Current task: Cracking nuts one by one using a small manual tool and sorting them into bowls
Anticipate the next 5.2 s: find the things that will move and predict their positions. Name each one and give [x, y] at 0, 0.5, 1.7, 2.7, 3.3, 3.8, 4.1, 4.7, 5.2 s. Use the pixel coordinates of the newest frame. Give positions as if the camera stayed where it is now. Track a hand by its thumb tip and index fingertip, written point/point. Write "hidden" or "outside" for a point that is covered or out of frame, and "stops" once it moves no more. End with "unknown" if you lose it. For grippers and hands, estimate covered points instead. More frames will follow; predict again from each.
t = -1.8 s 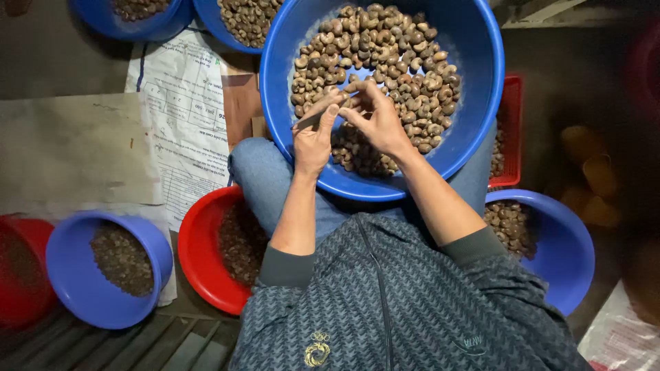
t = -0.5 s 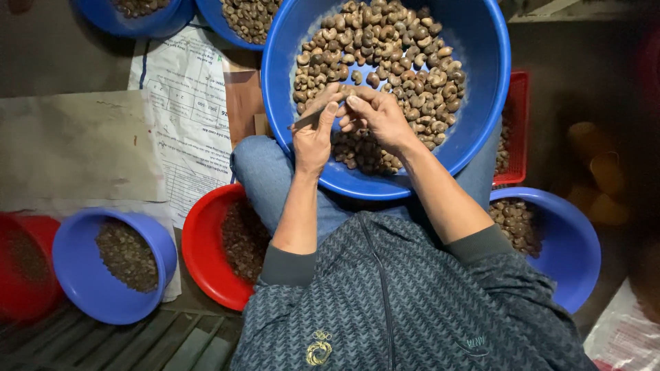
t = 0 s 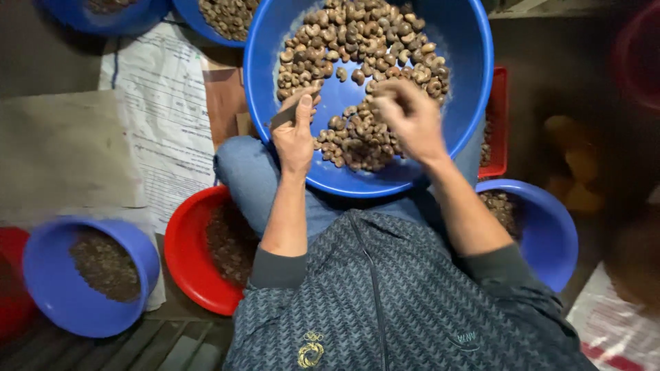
left hand: [307, 97]/[313, 91] [303, 99]/[309, 92] [297, 100]/[300, 93] [319, 98]/[324, 91] [321, 102]/[327, 93] [322, 103]/[327, 94] [319, 101]/[326, 93] [324, 104]/[329, 97] [318, 102]/[327, 96]
right hand: [378, 99]/[376, 88] [502, 191]/[510, 193] [355, 76]/[353, 74] [332, 99]/[326, 87] [339, 102]/[337, 84] [336, 111]/[339, 89] [334, 111]/[340, 90] [346, 100]/[340, 93] [347, 99]/[343, 94]

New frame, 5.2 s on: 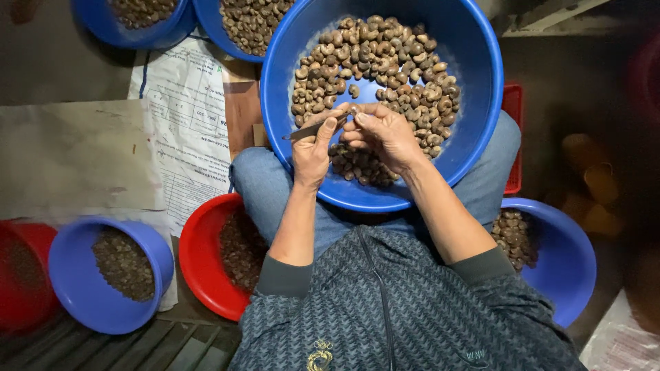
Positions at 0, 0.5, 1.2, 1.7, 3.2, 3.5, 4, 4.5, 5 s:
small flat metal knife: [310, 130] [313, 130] [321, 130] [322, 131] [296, 123] [283, 125] [275, 124] [285, 121] [303, 121]
left hand: [331, 119]/[341, 113] [335, 119]/[343, 114] [345, 122]/[351, 115] [349, 123]/[354, 114] [314, 113]/[318, 104] [293, 112]/[295, 97] [285, 110]/[286, 97] [300, 109]/[303, 97] [320, 110]/[325, 103]
right hand: [360, 116]/[356, 110] [353, 124]/[358, 118] [362, 114]/[357, 100] [358, 121]/[354, 103] [523, 205]/[526, 213] [562, 210]/[549, 215] [346, 123]/[334, 98] [356, 139]/[331, 120] [379, 131]/[376, 122]

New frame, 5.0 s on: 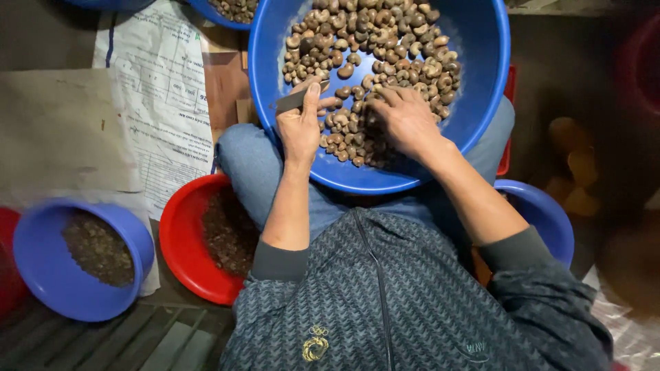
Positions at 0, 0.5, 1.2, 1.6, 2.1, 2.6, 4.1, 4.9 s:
small flat metal knife: [296, 100] [294, 102] [303, 107] [303, 106] [303, 107] [301, 103] [310, 109] [302, 106]
left hand: [315, 88]/[320, 81] [313, 89]/[315, 83] [326, 90]/[333, 83] [328, 90]/[334, 81] [331, 93]/[335, 85] [321, 90]/[330, 80] [338, 97]/[342, 86] [329, 92]/[333, 82]
right hand: [376, 113]/[372, 102] [335, 103]/[333, 102] [339, 93]/[334, 71] [343, 93]/[338, 66] [339, 98]/[337, 70] [344, 96]/[344, 72] [337, 101]/[339, 71] [340, 101]/[339, 67]

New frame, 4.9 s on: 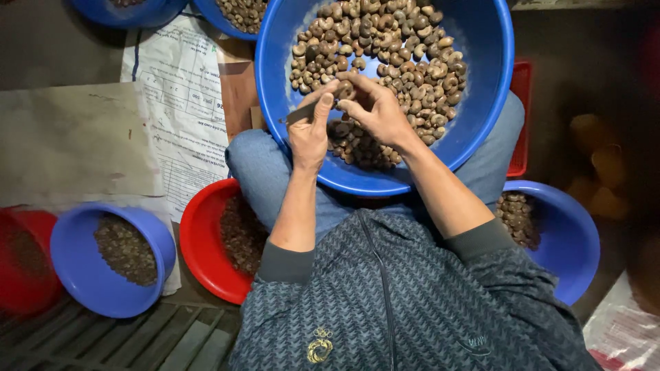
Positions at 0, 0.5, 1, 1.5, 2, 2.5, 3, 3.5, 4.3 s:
brown cashew nut: [345, 91] [344, 93] [342, 93] [504, 96] hidden hidden hidden hidden hidden
left hand: [331, 97]/[335, 87] [330, 98]/[335, 87] [329, 97]/[335, 88] [309, 94]/[314, 86] [309, 95]/[315, 85] [311, 94]/[319, 83] [308, 97]/[315, 86] [307, 96]/[312, 83] [322, 103]/[330, 88]
right hand: [344, 105]/[341, 72] [341, 104]/[340, 77] [342, 107]/[340, 83] [511, 97]/[531, 67] [517, 212]/[527, 211] [523, 118]/[532, 93] [347, 82]/[337, 61] [342, 96]/[344, 83] [353, 90]/[340, 75]

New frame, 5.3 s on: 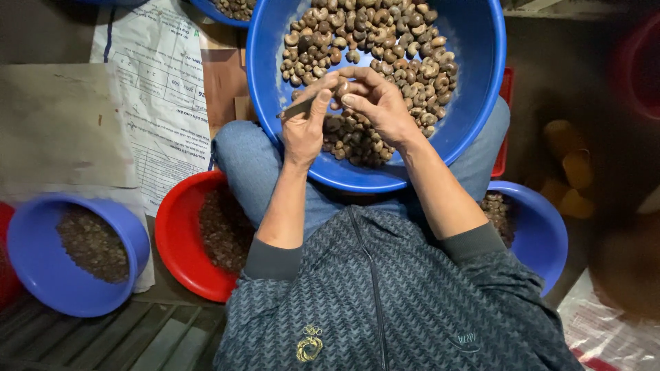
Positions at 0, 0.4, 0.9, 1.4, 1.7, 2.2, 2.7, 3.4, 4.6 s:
brown cashew nut: [342, 90] [338, 88] [344, 88] [344, 91] [345, 91] [344, 92] [341, 91] [375, 73] hidden
left hand: [328, 95]/[333, 82] [327, 91]/[329, 79] [334, 96]/[336, 83] [337, 96]/[341, 85] [333, 95]/[335, 84] [335, 94]/[339, 85] [331, 92]/[334, 83] [321, 91]/[322, 78] [310, 88]/[318, 81]
right hand: [345, 100]/[342, 72] [344, 105]/[342, 79] [347, 92]/[342, 77] [346, 96]/[341, 75] [345, 99]/[339, 79] [345, 104]/[341, 75] [344, 107]/[341, 77] [368, 83]/[373, 57] [528, 139]/[533, 127]

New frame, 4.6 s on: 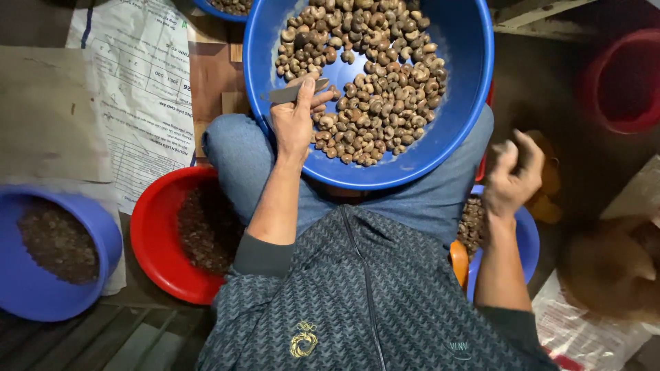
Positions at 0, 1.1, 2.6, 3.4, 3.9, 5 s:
small flat metal knife: [292, 93] [304, 101] [295, 100] [298, 101] [295, 94] [281, 92]
dark brown cashew nut: hidden [342, 81] [335, 88] [335, 85] [382, 84] hidden
left hand: [308, 83]/[316, 78] [327, 93]/[332, 85] [319, 88]/[328, 79] [321, 86]/[331, 74] [312, 82]/[321, 75] [301, 83]/[307, 73]
right hand: [513, 144]/[518, 133] [346, 87]/[340, 69] [332, 100]/[337, 75] [338, 91]/[335, 87] [387, 89]/[375, 82] [484, 114]/[495, 93]

